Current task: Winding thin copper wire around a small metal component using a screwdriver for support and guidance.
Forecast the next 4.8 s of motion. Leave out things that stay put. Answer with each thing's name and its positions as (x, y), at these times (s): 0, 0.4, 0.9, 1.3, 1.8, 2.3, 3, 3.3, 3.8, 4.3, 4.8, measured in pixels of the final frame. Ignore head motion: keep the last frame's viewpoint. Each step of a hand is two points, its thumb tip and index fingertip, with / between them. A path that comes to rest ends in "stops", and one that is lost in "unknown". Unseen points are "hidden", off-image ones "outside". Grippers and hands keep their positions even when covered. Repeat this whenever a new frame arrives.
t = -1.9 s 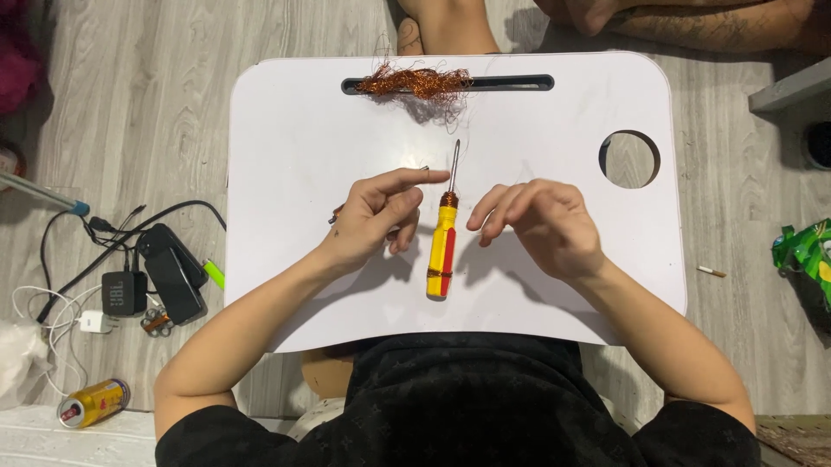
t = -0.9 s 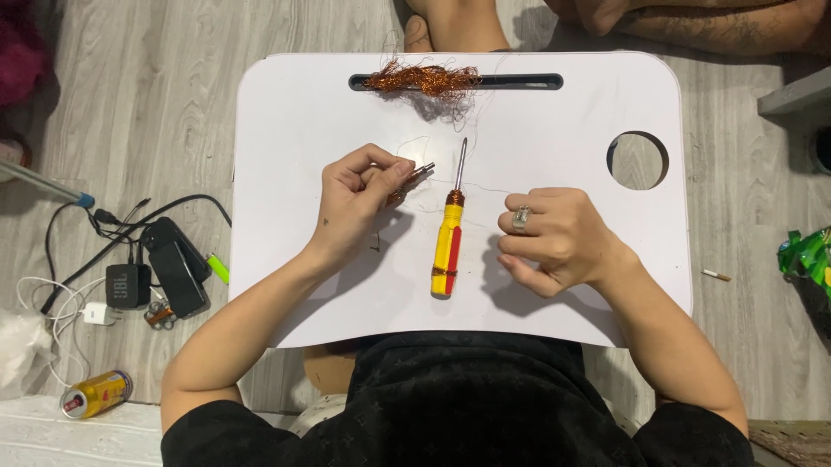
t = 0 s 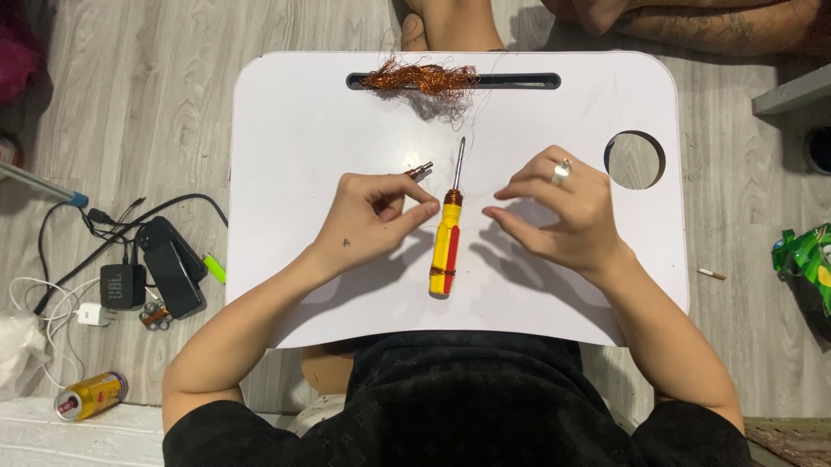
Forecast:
copper-wound metal component: (397, 185) (398, 185) (397, 183) (399, 183) (399, 184) (398, 184) (395, 188) (395, 189) (413, 188) (433, 201) (432, 210)
thin copper wire strand: (475, 198) (481, 193) (480, 193) (474, 179) (438, 204) (454, 188) (477, 193) (483, 196) (488, 197) (500, 231) (489, 204)
left hand: (429, 209)/(430, 203) (431, 210)/(434, 207) (421, 193)/(423, 195) (422, 195)/(422, 197) (422, 194)/(424, 196) (425, 191)/(427, 190) (412, 195)/(406, 157) (408, 204)/(406, 158) (422, 202)/(435, 170) (434, 199)/(461, 188) (443, 215)/(466, 199)
right hand: (490, 197)/(503, 202) (519, 202)/(518, 223) (492, 219)/(491, 221) (481, 220)/(492, 139) (464, 253)/(442, 249) (494, 202)/(484, 174) (481, 227)/(489, 181) (493, 209)/(502, 184) (501, 189)/(500, 161) (510, 202)/(513, 181) (497, 198)/(492, 197)

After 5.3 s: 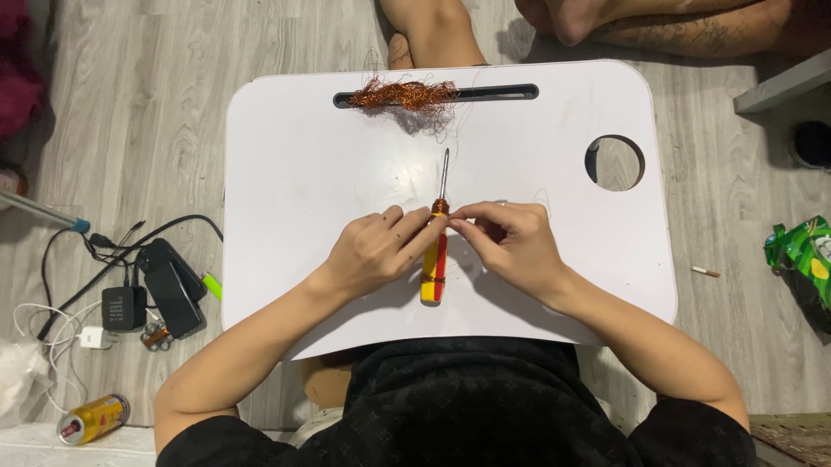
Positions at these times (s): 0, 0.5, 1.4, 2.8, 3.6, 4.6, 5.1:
copper-wound metal component: (413, 231) (415, 217) (406, 206) (420, 256) (403, 232) (401, 235) (398, 216)
thin copper wire strand: (451, 222) (441, 236) (450, 213) (456, 228) (443, 218) (444, 226) (445, 226)
left hand: (430, 230)/(442, 215) (420, 218)/(433, 191) (416, 212)/(429, 182) (434, 271)/(450, 255) (400, 225)/(412, 214) (418, 238)/(432, 232) (425, 228)/(425, 211)
right hand: (456, 222)/(453, 221) (448, 238)/(437, 237) (463, 218)/(446, 214) (469, 216)/(496, 228) (467, 223)/(452, 219) (474, 226)/(459, 230) (456, 236)/(447, 233)

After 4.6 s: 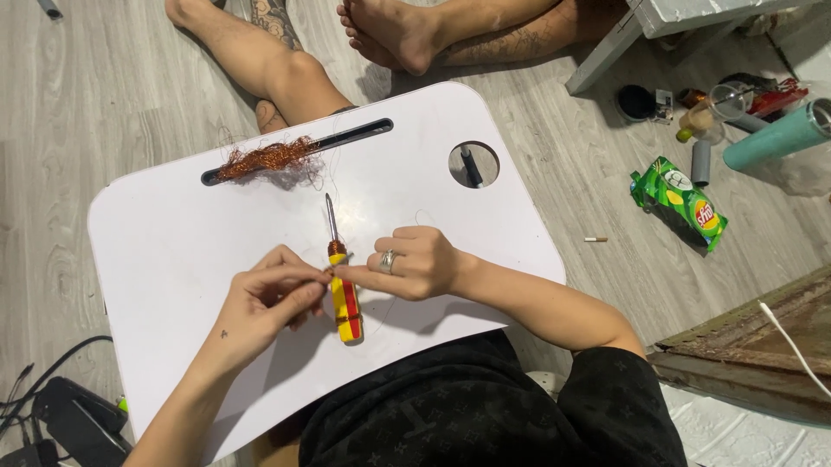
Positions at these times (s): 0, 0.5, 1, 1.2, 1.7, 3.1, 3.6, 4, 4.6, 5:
copper-wound metal component: (296, 291) (283, 275) (322, 316) (333, 316) (277, 278) (301, 274) (334, 326) (317, 304) (326, 309) (338, 310)
left hand: (314, 289)/(327, 279) (313, 278)/(307, 262) (343, 326)/(322, 256) (346, 335)/(335, 270) (304, 267)/(310, 256) (289, 266)/(301, 257) (334, 311)/(345, 283) (343, 305)/(342, 290) (335, 320)/(320, 261) (350, 317)/(351, 298)
right hand: (354, 264)/(342, 271) (337, 278)/(330, 277) (346, 263)/(350, 269) (336, 264)/(342, 274) (345, 255)/(344, 266) (349, 255)/(334, 264) (344, 275)/(330, 286) (342, 273)/(335, 277) (342, 272)/(338, 278) (343, 259)/(347, 260)

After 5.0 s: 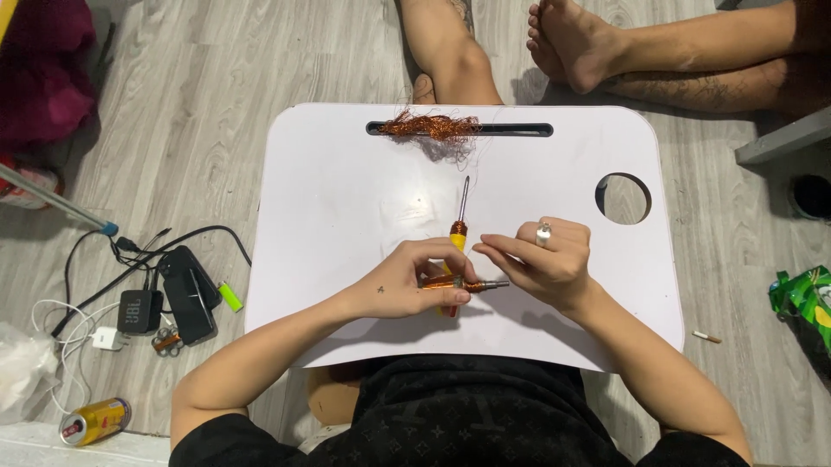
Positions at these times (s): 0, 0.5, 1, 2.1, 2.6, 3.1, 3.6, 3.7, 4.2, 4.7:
copper-wound metal component: (457, 284) (439, 250) (448, 271) (436, 253) (451, 291) (432, 245) (434, 251) (432, 253) (454, 301) (453, 302)
thin copper wire strand: (475, 250) (487, 234) (468, 242) (461, 253) (467, 263) (470, 263) (473, 260) (474, 263) (472, 270) (463, 278)
left hand: (468, 295)/(471, 278) (456, 258)/(453, 247) (456, 281)/(463, 234) (440, 255)/(443, 244) (461, 304)/(469, 280) (447, 254)/(444, 244) (444, 260)/(444, 254) (439, 261)/(439, 255) (461, 317)/(472, 261) (458, 322)/(468, 269)
right hand: (483, 239)/(486, 241) (499, 227)/(501, 231) (478, 239)/(478, 246) (470, 254)/(468, 253) (477, 250)/(503, 259) (479, 265)/(483, 275) (478, 270)/(478, 277) (477, 275)/(477, 280) (481, 265)/(481, 266) (472, 270)/(476, 275)

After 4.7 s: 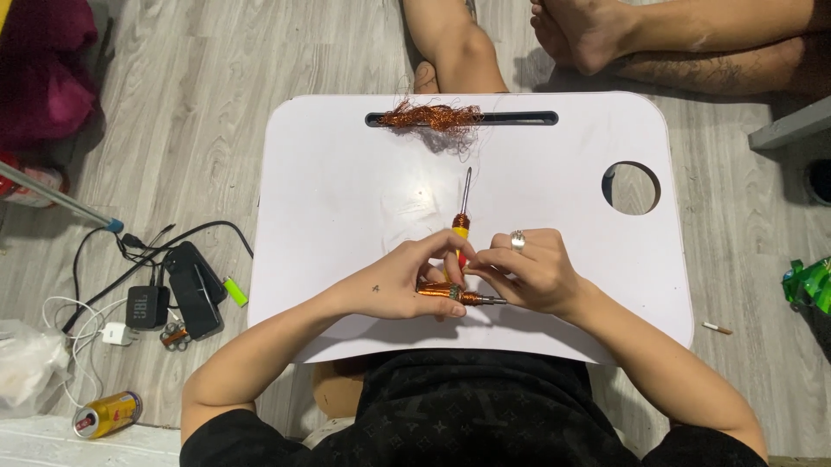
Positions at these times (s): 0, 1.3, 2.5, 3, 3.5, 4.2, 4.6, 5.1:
copper-wound metal component: (454, 293) (449, 278) (431, 252) (455, 297) (452, 308) (437, 256) (428, 225) (420, 231)
thin copper wire strand: (465, 269) (467, 267) (463, 250) (465, 255) (460, 280) (475, 268) (454, 249) (449, 246)
left hand: (461, 313)/(469, 259) (463, 299)/(461, 274) (433, 246)/(434, 207) (459, 299)/(471, 240) (455, 324)/(464, 304) (446, 271)/(447, 259) (438, 226)/(437, 222) (428, 224)/(426, 217)
right hand: (473, 260)/(477, 265) (474, 258)/(485, 257) (465, 257)/(458, 253) (467, 251)/(491, 263) (464, 269)/(494, 278) (476, 271)/(484, 269) (466, 253)/(460, 253) (462, 252)/(454, 251)

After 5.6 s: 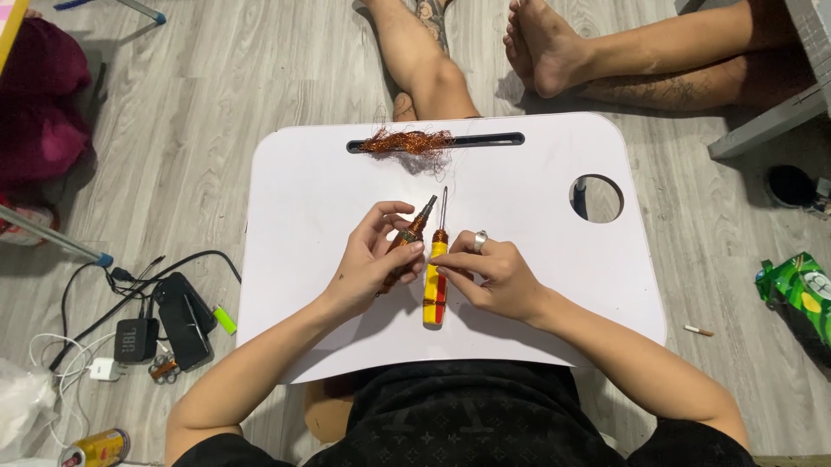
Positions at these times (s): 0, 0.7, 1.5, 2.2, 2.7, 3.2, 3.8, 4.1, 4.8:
copper-wound metal component: (406, 240) (415, 246) (410, 258) (408, 264) (376, 240) (362, 233) (357, 229) stops
thin copper wire strand: (430, 261) (440, 251) (449, 248) (443, 255) (430, 296) (455, 275) (478, 217) (490, 216) (479, 233)
left hand: (418, 245)/(411, 212) (410, 228)/(431, 218) (411, 237)/(424, 222) (421, 248)/(436, 254) (373, 213)/(383, 208) (351, 200)/(355, 193) (341, 194)/(345, 188) (346, 197)/(350, 189) (338, 194)/(343, 186)
right hand: (441, 267)/(434, 265) (448, 257)/(443, 254) (455, 253)/(450, 252) (448, 261)/(451, 264) (438, 308)/(436, 308) (484, 313)/(479, 315) (509, 220)/(542, 240) (556, 174)/(547, 172) (575, 159)/(544, 206)

